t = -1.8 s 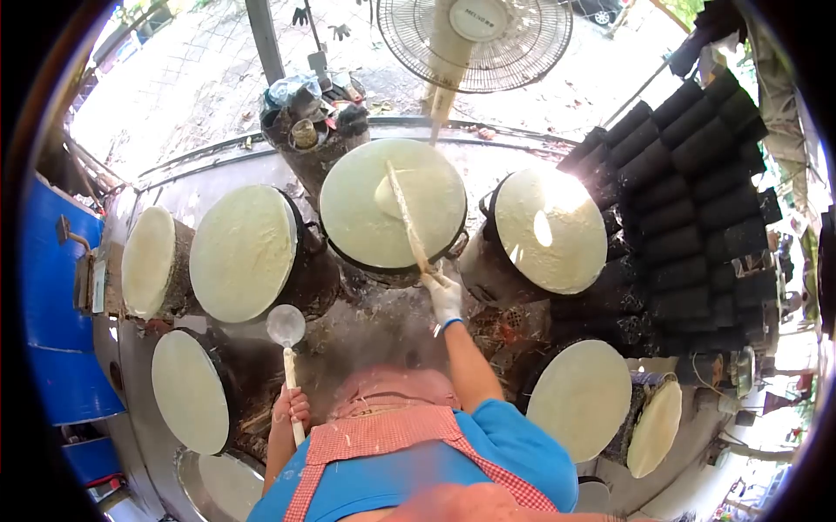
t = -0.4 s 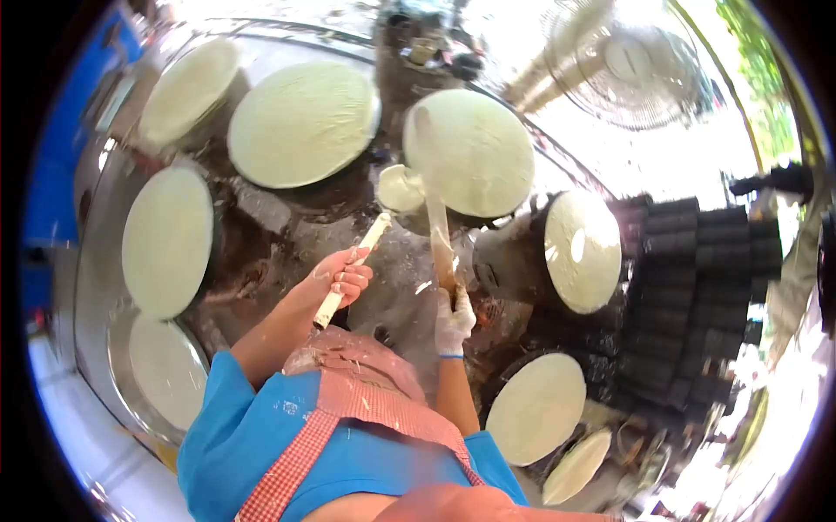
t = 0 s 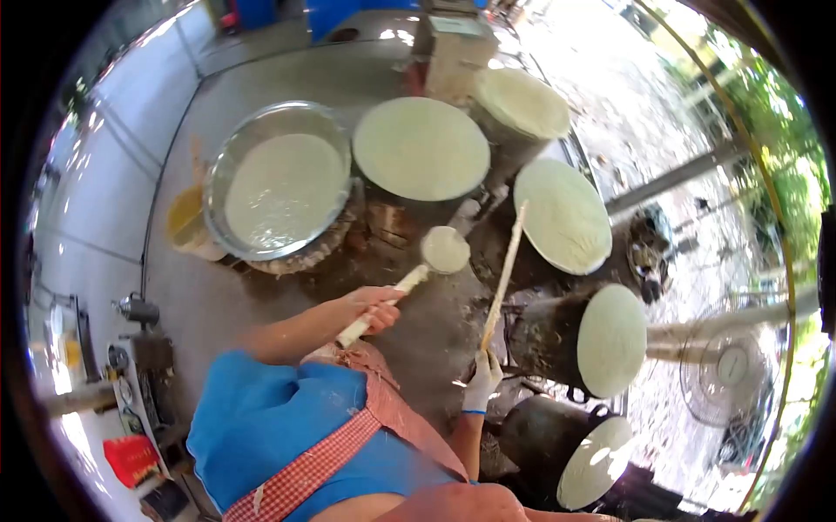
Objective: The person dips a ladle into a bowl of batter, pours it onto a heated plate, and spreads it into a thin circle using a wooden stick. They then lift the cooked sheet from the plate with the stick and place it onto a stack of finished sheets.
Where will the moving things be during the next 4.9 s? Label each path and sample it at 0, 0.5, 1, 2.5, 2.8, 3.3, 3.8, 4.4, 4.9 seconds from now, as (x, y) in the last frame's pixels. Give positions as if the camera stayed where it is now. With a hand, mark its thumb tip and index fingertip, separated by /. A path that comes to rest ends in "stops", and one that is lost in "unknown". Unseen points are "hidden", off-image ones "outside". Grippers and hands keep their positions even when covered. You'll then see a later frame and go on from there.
metal ladle with pale handle: (410, 279) (256, 223) (221, 180) (293, 258) (302, 476) outside outside outside (361, 511)
long flat wooden stick: (504, 279) (291, 216) (257, 223) (296, 335) (272, 472) outside outside outside outside
left hand: (398, 294)/(400, 295) (248, 242)/(254, 235) (215, 189)/(219, 189) (273, 249)/(257, 243) (294, 461)/(291, 467) outside outside (351, 492)/(366, 513) (344, 484)/(366, 502)
right hand: (480, 352)/(479, 347) (314, 232)/(328, 233) (256, 262)/(272, 267) (255, 382)/(262, 385) (213, 464)/(214, 465) (219, 504)/(220, 511) outside stops

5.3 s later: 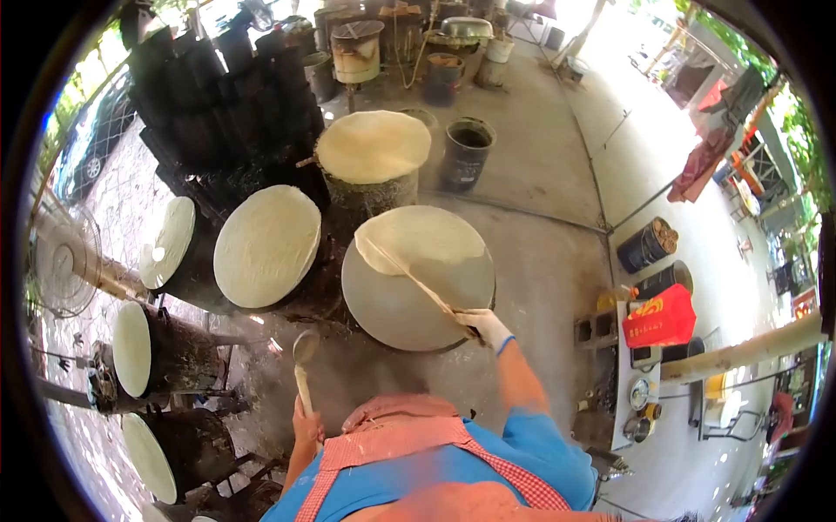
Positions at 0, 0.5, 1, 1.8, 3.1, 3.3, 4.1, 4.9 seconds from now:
metal ladle with pale handle: (302, 378) (296, 401) (297, 415) (282, 423) (279, 437) (296, 431) (314, 421) (288, 402)
long flat wooden stick: (421, 284) (454, 260) (404, 246) (482, 352) (452, 337) (402, 360) (467, 289) (443, 312)
left hand: (318, 415)/(302, 393) (321, 432)/(300, 412) (321, 441)/(298, 426) (298, 449)/(283, 431) (278, 464)/(279, 475) (290, 457)/(293, 460) (308, 440)/(308, 454) (283, 414)/(281, 426)
right hand: (461, 313)/(458, 312) (470, 275)/(471, 281) (451, 271)/(447, 271) (535, 376)/(533, 373) (450, 379)/(456, 376) (430, 392)/(438, 389) (466, 327)/(467, 323) (463, 342)/(470, 339)

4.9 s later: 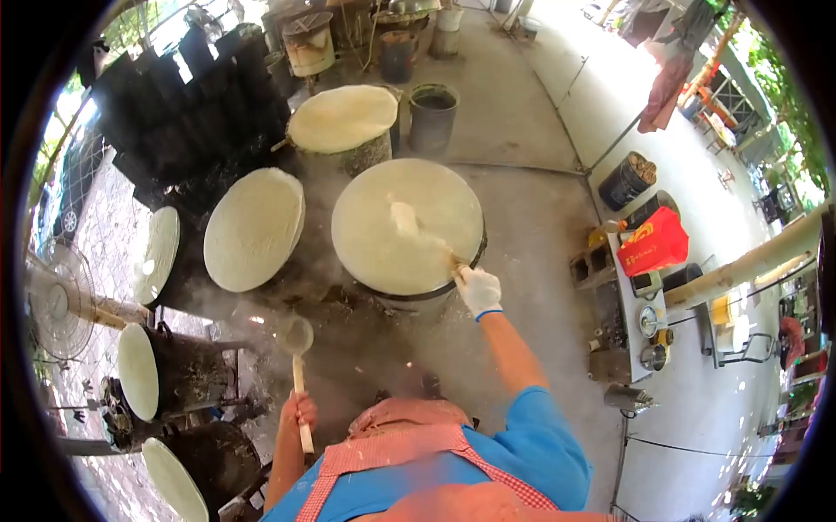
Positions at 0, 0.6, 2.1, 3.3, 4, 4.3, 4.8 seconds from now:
metal ladle with pale handle: (298, 373) (374, 271) (224, 406) (178, 398) (206, 480) (229, 502) (255, 513)
long flat wooden stick: (438, 248) (431, 290) (229, 255) (306, 173) (169, 314) (194, 497) (148, 520)
thin round cooked sheet: (174, 480) (174, 480) (174, 480) (174, 480) (174, 480) (174, 480) (159, 495)
left hand: (295, 387)/(295, 399) (385, 284)/(376, 283) (229, 419)/(229, 405) (183, 413)/(181, 400) (211, 480)/(210, 478) (232, 500)/(232, 499) (258, 510)/(258, 508)
right hand: (463, 273)/(469, 270) (450, 325)/(458, 322) (265, 309)/(261, 306) (309, 214)/(307, 211) (193, 341)/(191, 335) (182, 457)/(174, 456) (132, 491)/(131, 488)

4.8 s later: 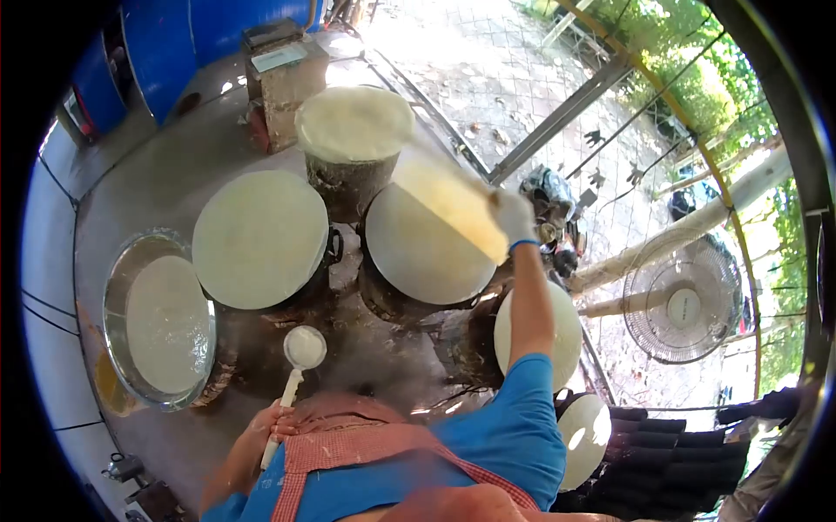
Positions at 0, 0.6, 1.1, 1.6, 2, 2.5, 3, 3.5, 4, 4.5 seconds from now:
metal ladle with pale handle: (291, 388) (234, 352) (239, 341) (214, 360) (159, 377) (145, 389) hidden (86, 371) (236, 323) (444, 226)
long flat wooden stick: (451, 163) (388, 52) (448, 84) (387, 108) (192, 276) (180, 370) (57, 291) (137, 341) (312, 327) (503, 287)
thin round cooked sheet: (451, 206) (461, 125) (362, 104) (358, 124) stops
left hand: (288, 408)/(292, 400) (236, 378)/(236, 362) (243, 365)/(244, 354) (221, 376)/(223, 366) (168, 389)/(166, 379) (145, 387)/(147, 394) unknown
right hand: (490, 202)/(495, 201) (461, 69)/(468, 67) (428, 98)/(427, 103) (389, 139)/(393, 144) (206, 269)/(211, 260) (198, 375)/(212, 364) (114, 331)/(119, 320) (187, 379)/(194, 381) (365, 387)/(370, 379) (503, 346)/(508, 340)

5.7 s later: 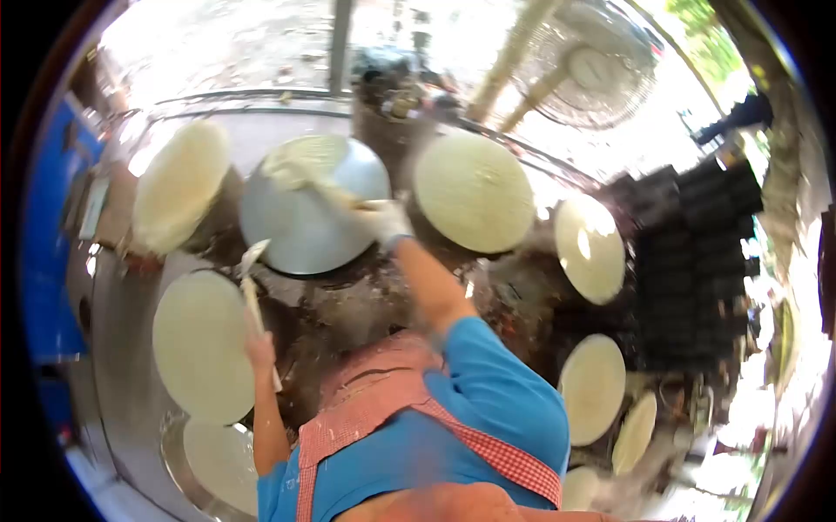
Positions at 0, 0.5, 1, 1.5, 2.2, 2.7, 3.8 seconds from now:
metal ladle with pale handle: (251, 300) (259, 321) (283, 344) (298, 369) (314, 388) (312, 409) (312, 443)
long flat wooden stick: (329, 192) (319, 182) (317, 198) (321, 163) (327, 225) (374, 228) (373, 239)
left hand: (264, 335)/(246, 309) (284, 348)/(260, 331) (316, 368)/(288, 356) (333, 388)/(309, 379) (350, 405)/(323, 399) (343, 431)/(318, 418) (332, 474)/(332, 466)
right hand: (355, 216)/(353, 211) (359, 204)/(357, 204) (370, 194)/(366, 196) (357, 170)/(351, 172) (381, 188)/(376, 193) (437, 202)/(438, 204) (387, 274)/(390, 267)

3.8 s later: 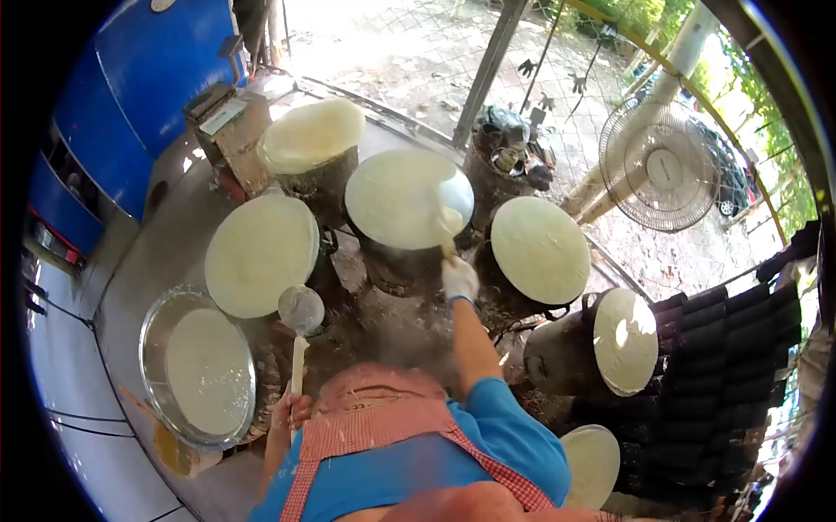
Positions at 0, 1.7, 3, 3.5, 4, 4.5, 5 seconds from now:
metal ladle with pale handle: (299, 352) (321, 331) (341, 246) (378, 301) (471, 421) (489, 394) (504, 405)
long flat wooden stick: (444, 232) (424, 218) (410, 241) (459, 305) (544, 439) (592, 446) (704, 485)
thin round cooked sheet: (589, 467) (589, 467) (589, 467) (589, 467) (589, 467) (577, 479) (639, 497)
left hand: (294, 391)/(300, 385) (319, 349)/(315, 354) (350, 255)/(350, 256) (363, 314)/(361, 326) (456, 418)/(469, 430) (473, 392)/(483, 403) (495, 402)/(487, 406)
right hand: (442, 264)/(446, 263) (428, 252)/(428, 249) (436, 294)/(442, 289) (462, 365)/(473, 362) (521, 491)/(535, 493) (574, 504)/(580, 506) outside

